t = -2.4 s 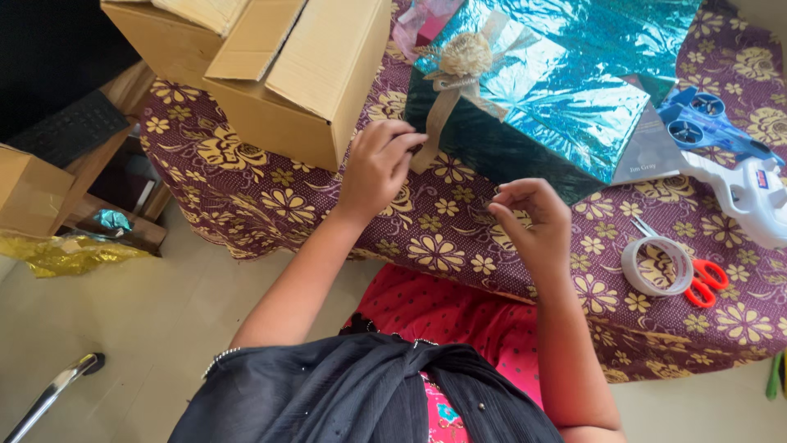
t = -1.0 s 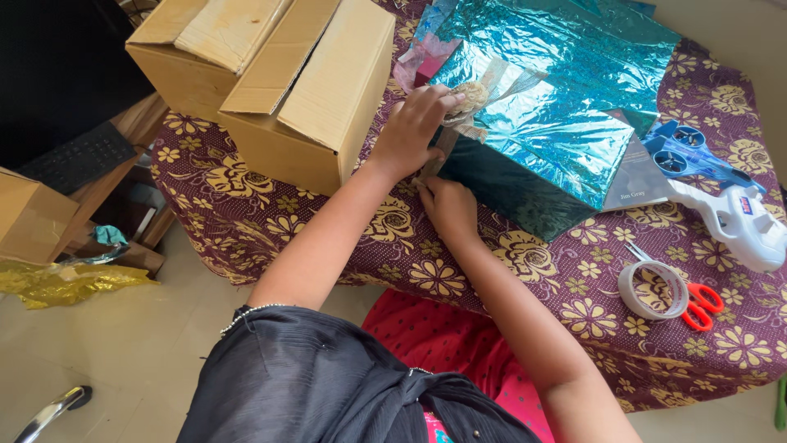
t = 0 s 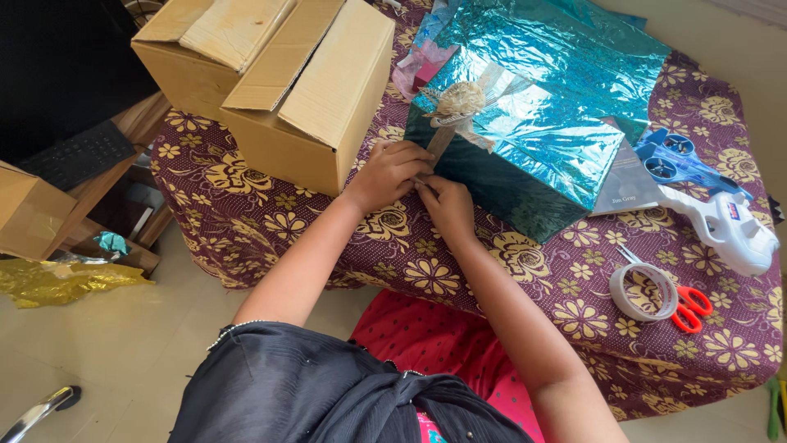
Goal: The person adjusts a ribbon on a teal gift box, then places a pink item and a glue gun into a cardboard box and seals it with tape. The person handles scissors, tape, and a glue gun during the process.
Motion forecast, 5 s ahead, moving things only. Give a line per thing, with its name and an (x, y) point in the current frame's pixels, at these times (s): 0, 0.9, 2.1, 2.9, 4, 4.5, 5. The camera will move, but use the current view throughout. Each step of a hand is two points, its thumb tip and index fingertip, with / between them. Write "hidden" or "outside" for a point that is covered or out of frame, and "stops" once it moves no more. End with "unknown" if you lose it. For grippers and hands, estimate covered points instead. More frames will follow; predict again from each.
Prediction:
teal foil-wrapped gift box: (516, 145) (516, 145) (516, 145) (521, 146) (527, 128) (521, 132) (515, 136)
left hand: (414, 181)/(426, 173) (415, 174)/(416, 171) (433, 156)/(431, 153) (437, 157)/(449, 89) (444, 158)/(445, 101) stops
right hand: (417, 184)/(418, 180) (453, 185)/(455, 164) (500, 150)/(506, 127) (500, 154)/(504, 131) (461, 186)/(489, 173) (453, 169)/(481, 169) (454, 165)/(479, 166)

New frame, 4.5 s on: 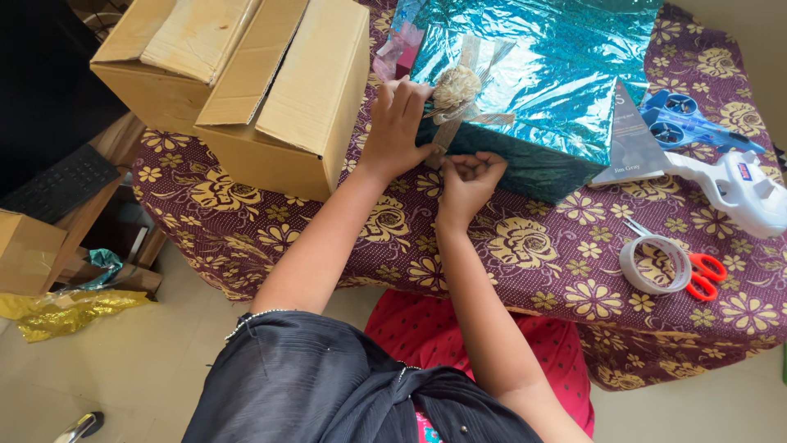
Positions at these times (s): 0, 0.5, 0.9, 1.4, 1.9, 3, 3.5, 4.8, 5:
teal foil-wrapped gift box: (516, 113) (512, 117) (515, 112) (514, 111) (513, 110) (514, 107) (514, 109) (510, 114) (502, 133)
beige ribbon with flower bow: (454, 108) (447, 116) (448, 112) (445, 111) (443, 112) (446, 114) (452, 114) (495, 76) (495, 76)
left hand: (439, 147)/(432, 88) (439, 148)/(432, 90) (438, 148)/(433, 87) (442, 149)/(434, 88) (443, 148)/(432, 88) (442, 152)/(431, 90) (444, 153)/(432, 91) (422, 133)/(402, 111) (386, 107)/(380, 95)
right hand: (448, 157)/(477, 153) (448, 153)/(474, 151) (450, 152)/(474, 149) (452, 152)/(474, 148) (450, 152)/(484, 148) (459, 161)/(508, 126) (454, 155)/(503, 126) (602, 170)/(601, 155) (574, 199)/(569, 185)

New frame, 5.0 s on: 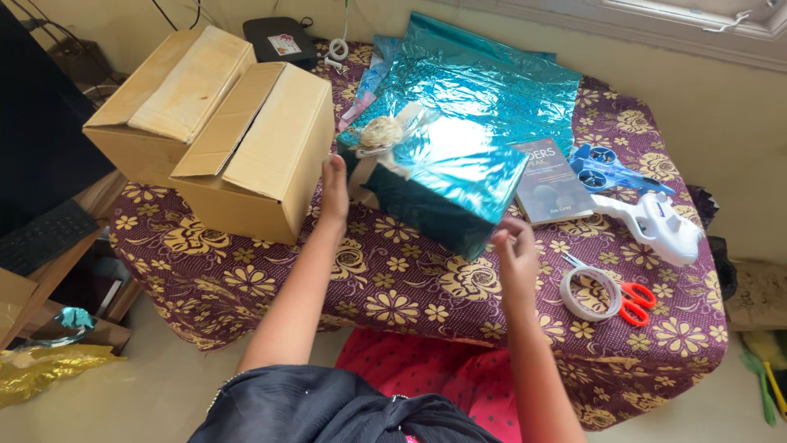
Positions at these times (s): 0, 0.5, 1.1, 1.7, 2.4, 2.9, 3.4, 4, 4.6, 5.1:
teal foil-wrapped gift box: (437, 178) (435, 185) (437, 184) (442, 184) (440, 182) (440, 171) (443, 171) (435, 169) (437, 167) (442, 161)
beige ribbon with flower bow: (375, 148) (375, 148) (375, 148) (375, 148) (407, 112) (395, 105) (396, 104) (377, 110) (368, 118) (374, 121)
left hand: (337, 159)/(336, 149) (328, 164)/(325, 163) (425, 249)/(402, 224) (344, 177)/(345, 173) (364, 177)/(364, 182) (364, 164)/(369, 173) (357, 153)/(356, 152) (353, 171)/(359, 176) (371, 182)/(363, 196) (368, 185)/(362, 194)
right hand: (500, 233)/(501, 221) (510, 243)/(512, 243) (514, 220)/(512, 204) (517, 225)/(520, 212) (449, 228)/(464, 205) (484, 186)/(483, 177) (486, 185)/(484, 176) (486, 185)/(483, 175) (505, 182)/(492, 171) (461, 211)/(467, 177)

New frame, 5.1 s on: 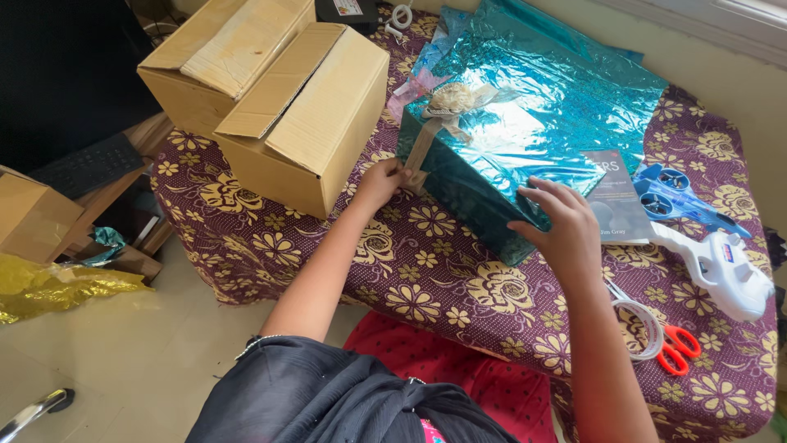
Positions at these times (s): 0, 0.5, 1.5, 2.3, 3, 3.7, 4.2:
beige ribbon with flower bow: (440, 116) (439, 136) stops
left hand: (410, 172)/(402, 181) (423, 198)/(417, 207) stops
right hand: (508, 224)/(522, 189) (546, 198)/(552, 180) (440, 203)/(434, 214) (433, 220)/(446, 210) (458, 235)/(458, 230) (449, 237)/(461, 226) (439, 245)/(447, 220)

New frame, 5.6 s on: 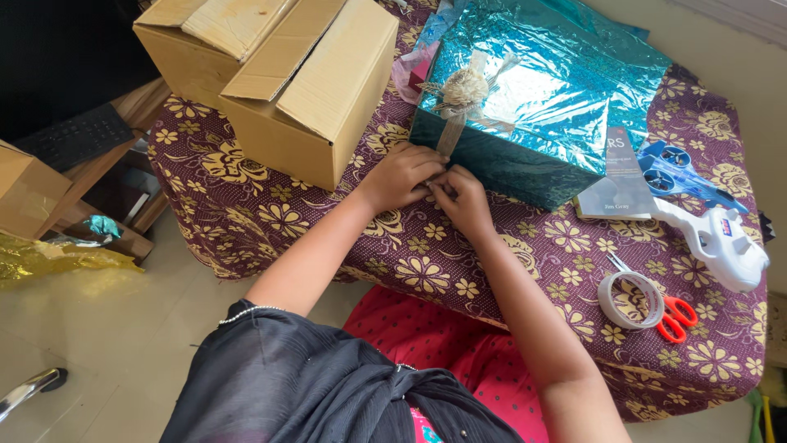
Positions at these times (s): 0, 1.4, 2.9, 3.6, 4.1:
left hand: (430, 190)/(442, 168) (438, 150)/(440, 149) (442, 139)/(452, 125) (455, 151)/(480, 88) (456, 149)/(478, 87)
right hand: (433, 188)/(436, 185) (462, 173)/(467, 157) (486, 144)/(538, 105) (499, 139)/(567, 104) (537, 153)/(584, 141)

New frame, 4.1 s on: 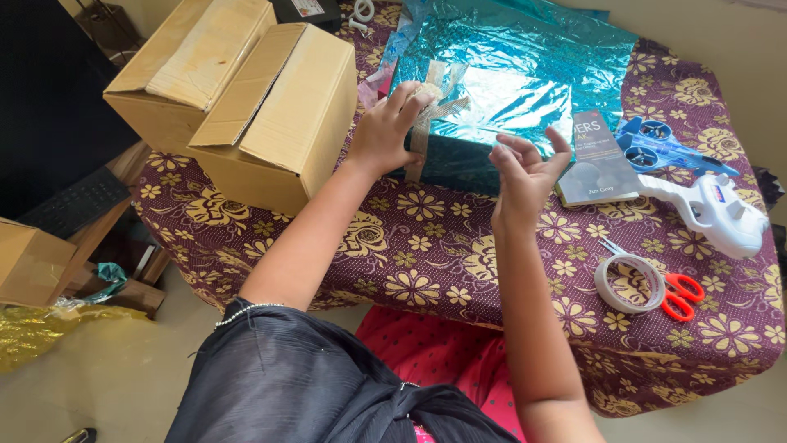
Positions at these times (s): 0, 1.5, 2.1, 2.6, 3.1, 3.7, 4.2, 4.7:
right hand: (500, 150)/(545, 130) (424, 177)/(451, 166) (429, 168)/(454, 169) (422, 160)/(451, 166) (426, 162)/(468, 144) (420, 167)/(455, 126) (422, 168)/(454, 124) (428, 172)/(454, 124)

